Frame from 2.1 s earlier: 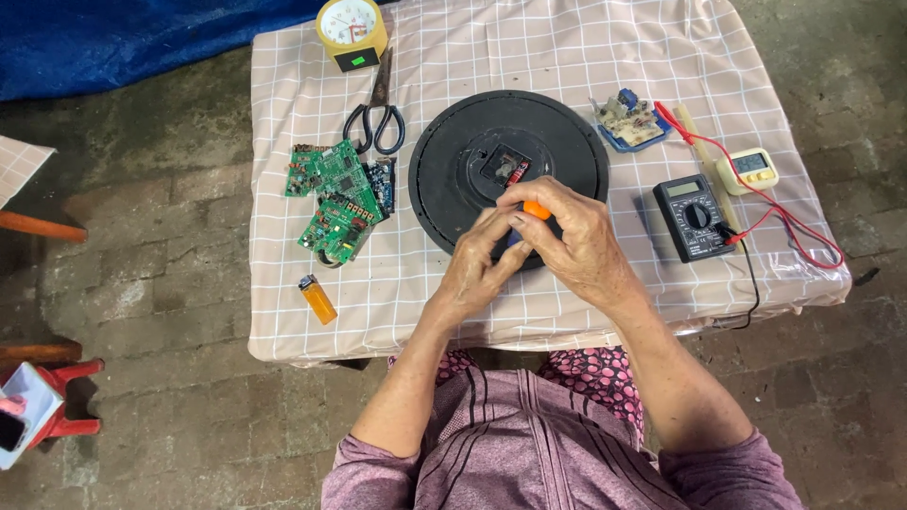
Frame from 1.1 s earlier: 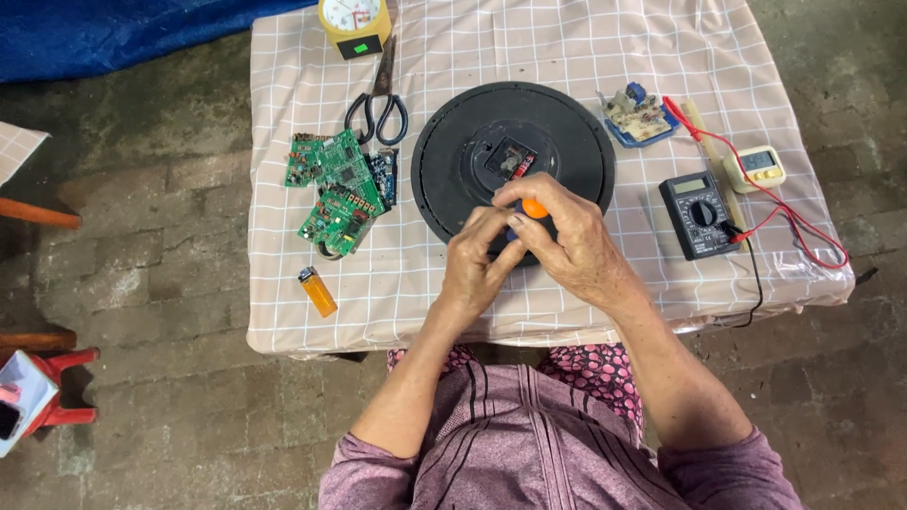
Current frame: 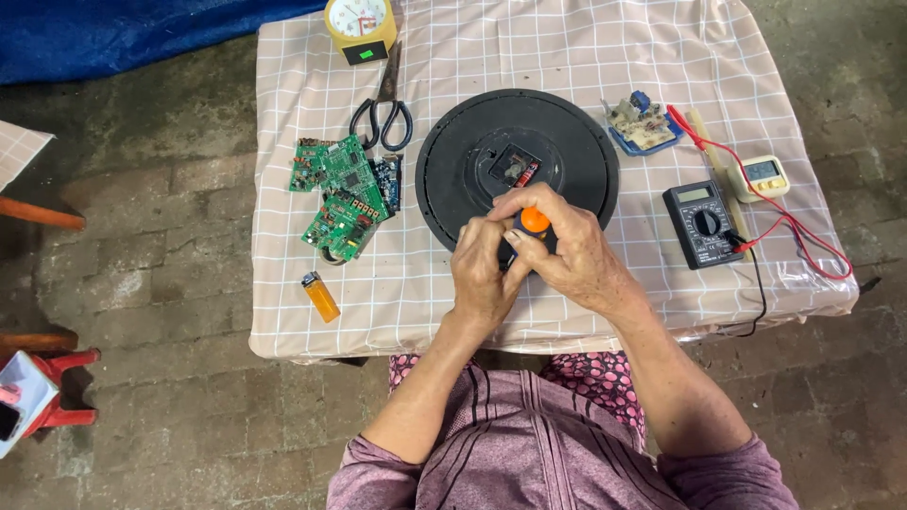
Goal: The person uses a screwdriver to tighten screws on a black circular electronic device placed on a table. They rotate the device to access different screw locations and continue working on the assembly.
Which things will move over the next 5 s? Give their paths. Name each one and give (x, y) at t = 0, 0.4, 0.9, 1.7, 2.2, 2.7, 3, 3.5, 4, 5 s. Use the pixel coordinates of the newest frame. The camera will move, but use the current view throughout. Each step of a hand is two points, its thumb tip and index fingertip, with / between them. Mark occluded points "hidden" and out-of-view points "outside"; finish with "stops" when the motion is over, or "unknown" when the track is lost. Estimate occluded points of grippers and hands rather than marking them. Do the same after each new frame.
left hand: (533, 238)/(522, 233) (534, 236)/(521, 222) (537, 236)/(521, 225) (539, 245)/(534, 237) (544, 241)/(536, 231) (545, 243)/(538, 229) (542, 242)/(538, 225) (544, 243)/(542, 228) (548, 255)/(543, 238) (541, 257)/(544, 216)
right hand: (509, 231)/(500, 209) (517, 218)/(510, 190) (511, 224)/(508, 193) (506, 229)/(499, 187) (529, 237)/(515, 221) (529, 224)/(520, 205) (527, 234)/(518, 213) (527, 241)/(513, 220) (531, 226)/(553, 195) (533, 236)/(532, 225)

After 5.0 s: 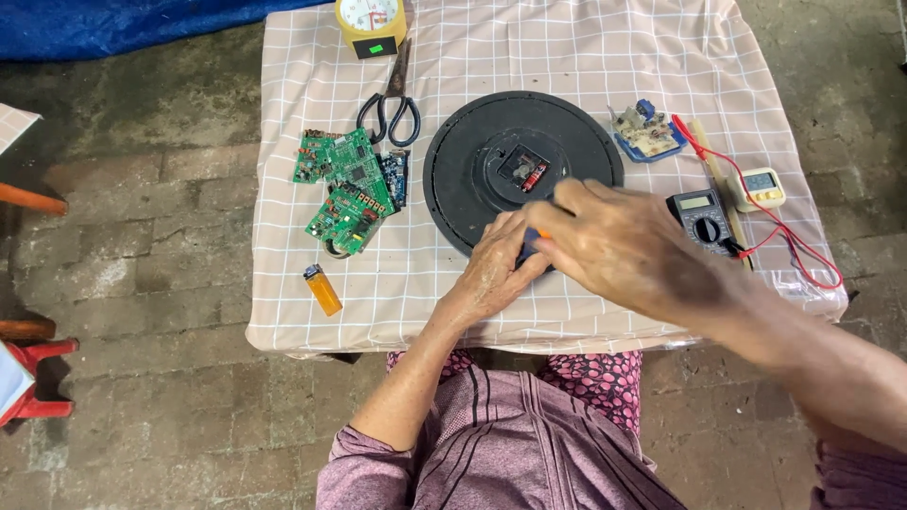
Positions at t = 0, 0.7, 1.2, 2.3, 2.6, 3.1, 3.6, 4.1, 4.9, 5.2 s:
round black wall clock with blue rim: (523, 180) (523, 180) (523, 180) (523, 180) (523, 180) (529, 198) (524, 192) stops
blue and orange screwdriver: (533, 239) (549, 238) (576, 219) (648, 242) (660, 235) (638, 237) stops
left hand: (548, 258)/(551, 218) (553, 254)/(546, 240) (561, 241)/(560, 208) (422, 218)/(412, 205) (432, 198)/(420, 197) (428, 201)/(422, 192) (431, 205)/(423, 193) (435, 215)/(420, 200) (426, 206)/(419, 200) (421, 203)/(419, 198)
right hand: (545, 235)/(545, 224) (549, 231)/(547, 215) (561, 228)/(566, 189) (635, 285)/(652, 264) (640, 259)/(655, 240) (606, 194)/(622, 193) (598, 187)/(615, 186) (602, 184)/(614, 188) (614, 179)/(613, 181) (615, 179)/(614, 180)

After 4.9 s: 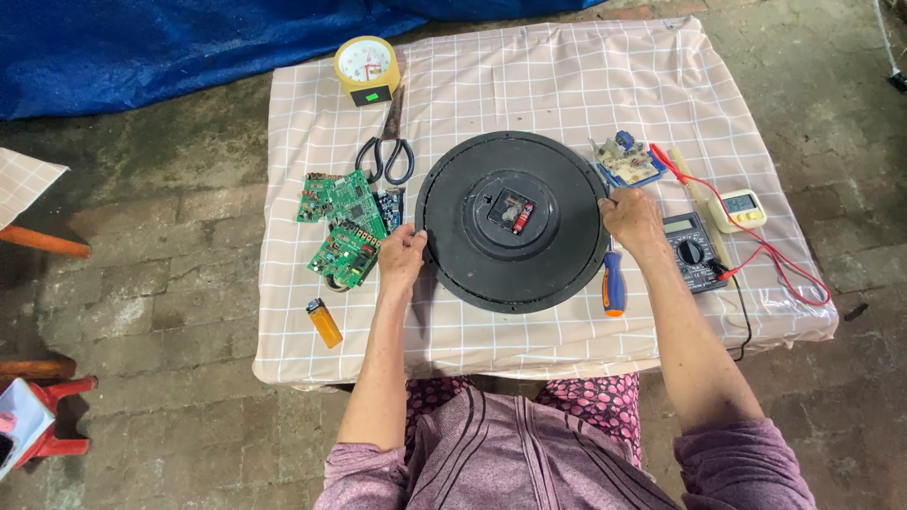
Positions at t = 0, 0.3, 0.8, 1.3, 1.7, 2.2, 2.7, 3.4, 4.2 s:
round black wall clock with blue rim: (513, 221) (511, 221) (513, 220) (511, 221) (505, 221) (498, 223) (497, 228) (499, 228) (488, 232)
left hand: (423, 236)/(417, 229) (418, 232)/(417, 228) (423, 233)/(420, 224) (426, 237)/(413, 215) (414, 229)/(401, 210) (411, 227)/(395, 208) (403, 219)/(394, 202) (402, 220)/(398, 215) (392, 223)/(396, 224)
right hand: (607, 203)/(607, 204) (608, 202)/(608, 203) (597, 206)/(605, 204) (609, 198)/(612, 198) (606, 206)/(601, 208) (596, 210)/(593, 208) (602, 220)/(596, 215) (605, 225)/(614, 210) (591, 227)/(581, 199)

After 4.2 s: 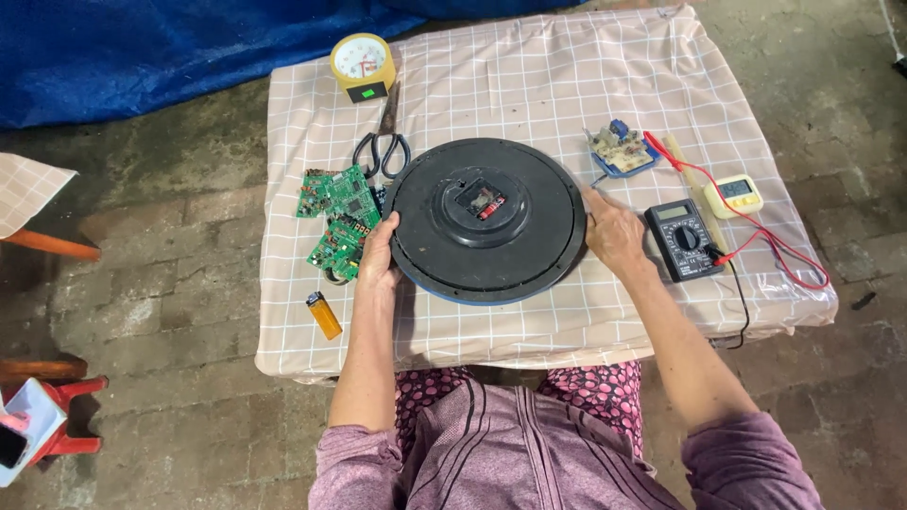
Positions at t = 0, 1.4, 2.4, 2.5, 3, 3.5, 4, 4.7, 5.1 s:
round black wall clock with blue rim: (485, 220) (448, 175) (462, 177) (462, 177) (466, 169) (477, 160) stops
blue and orange screwdriver: (597, 183) (565, 266) (599, 322) (594, 321) (594, 305) (588, 301) (598, 318) (605, 317) (598, 324)
left hand: (393, 214)/(397, 216) (356, 192)/(353, 186) (395, 195)/(385, 174) (395, 195)/(386, 173) (422, 199)/(392, 170) (438, 197)/(410, 160) stops
right hand: (591, 215)/(580, 187) (554, 310)/(560, 280) (648, 368)/(628, 326) (646, 364)/(619, 324) (645, 333)/(617, 296) (627, 319)/(632, 292) (633, 337)/(632, 355) (635, 343)/(641, 345) (635, 329)/(632, 369)

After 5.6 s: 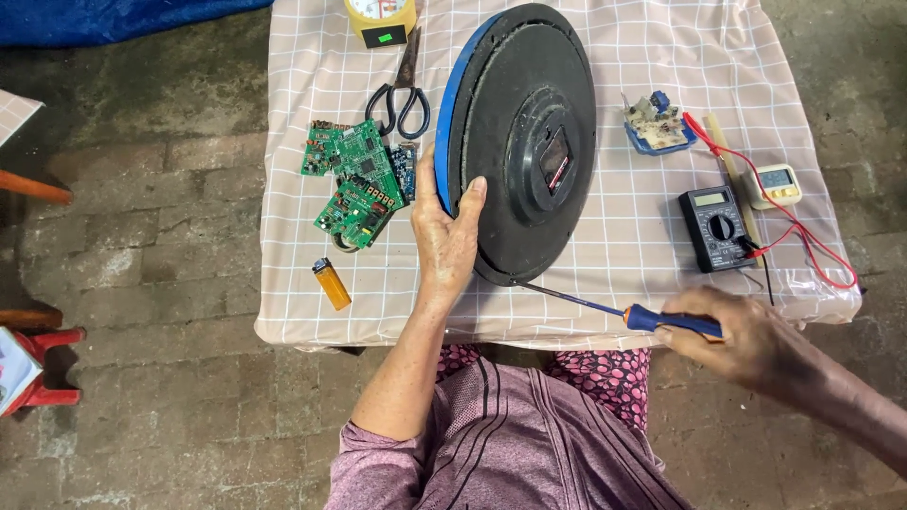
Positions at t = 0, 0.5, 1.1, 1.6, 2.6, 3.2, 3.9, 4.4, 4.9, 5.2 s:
blue and orange screwdriver: (631, 316) (626, 308) (644, 286) (643, 292) (640, 314) (637, 307) (643, 300) (636, 322) (690, 287) (714, 216)
left hand: (481, 184)/(448, 136) (482, 185)/(450, 137) (478, 185)/(444, 138) (475, 199)/(474, 175) (488, 196)/(473, 156) (496, 195)/(488, 161) (498, 202)/(490, 168) (502, 202)/(493, 169) (493, 200)/(482, 164) (507, 211)/(496, 185)
right hand: (670, 338)/(663, 320) (684, 301)/(674, 287) (722, 265)/(692, 274) (713, 284)/(710, 310) (704, 317)/(712, 361) (707, 344)/(708, 273) (702, 337)/(700, 292) (674, 340)/(681, 358) (738, 312)/(744, 284) (708, 271)/(710, 246)

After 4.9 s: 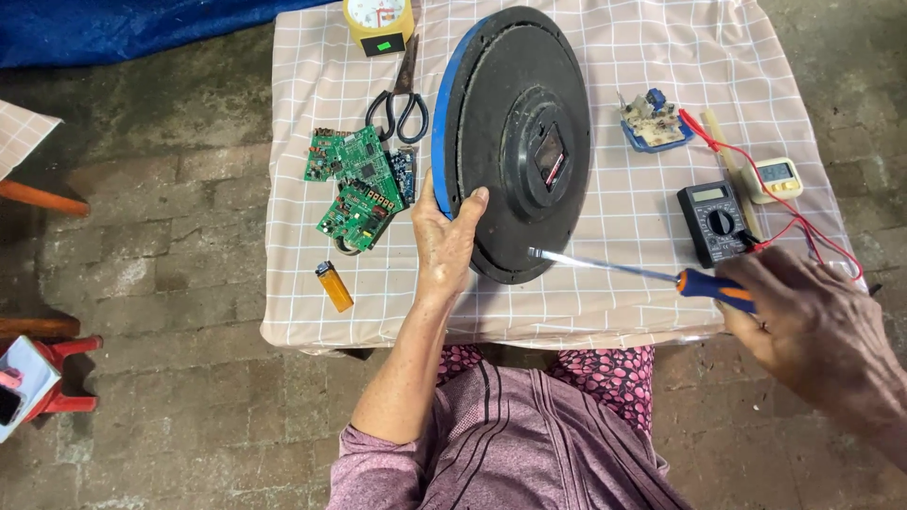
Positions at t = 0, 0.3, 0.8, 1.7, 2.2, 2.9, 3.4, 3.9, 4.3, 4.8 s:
round black wall clock with blue rim: (513, 144) (517, 147) (566, 137) (516, 145) (523, 146) (524, 142) (524, 145) (518, 144) (520, 143) (496, 149)
blue and orange screwdriver: (680, 280) (703, 210) (650, 126) (692, 248) (655, 317) (648, 313) (655, 312) (653, 306) (647, 304) (644, 293)
left hand: (482, 198)/(471, 163) (496, 208)/(485, 183) (564, 236)/(539, 184) (499, 202)/(487, 166) (498, 199)/(487, 161) (502, 199)/(494, 163) (506, 202)/(496, 165) (498, 199)/(486, 158) (498, 200)/(486, 160) (463, 193)/(441, 155)
right hand: (728, 303)/(733, 276) (698, 264)/(700, 239) (635, 164)/(620, 152) (738, 292)/(713, 260) (712, 358)/(690, 316) (718, 314)/(695, 312) (708, 317)/(708, 348) (703, 341)/(724, 287) (695, 327)/(692, 327) (683, 326)/(705, 260)

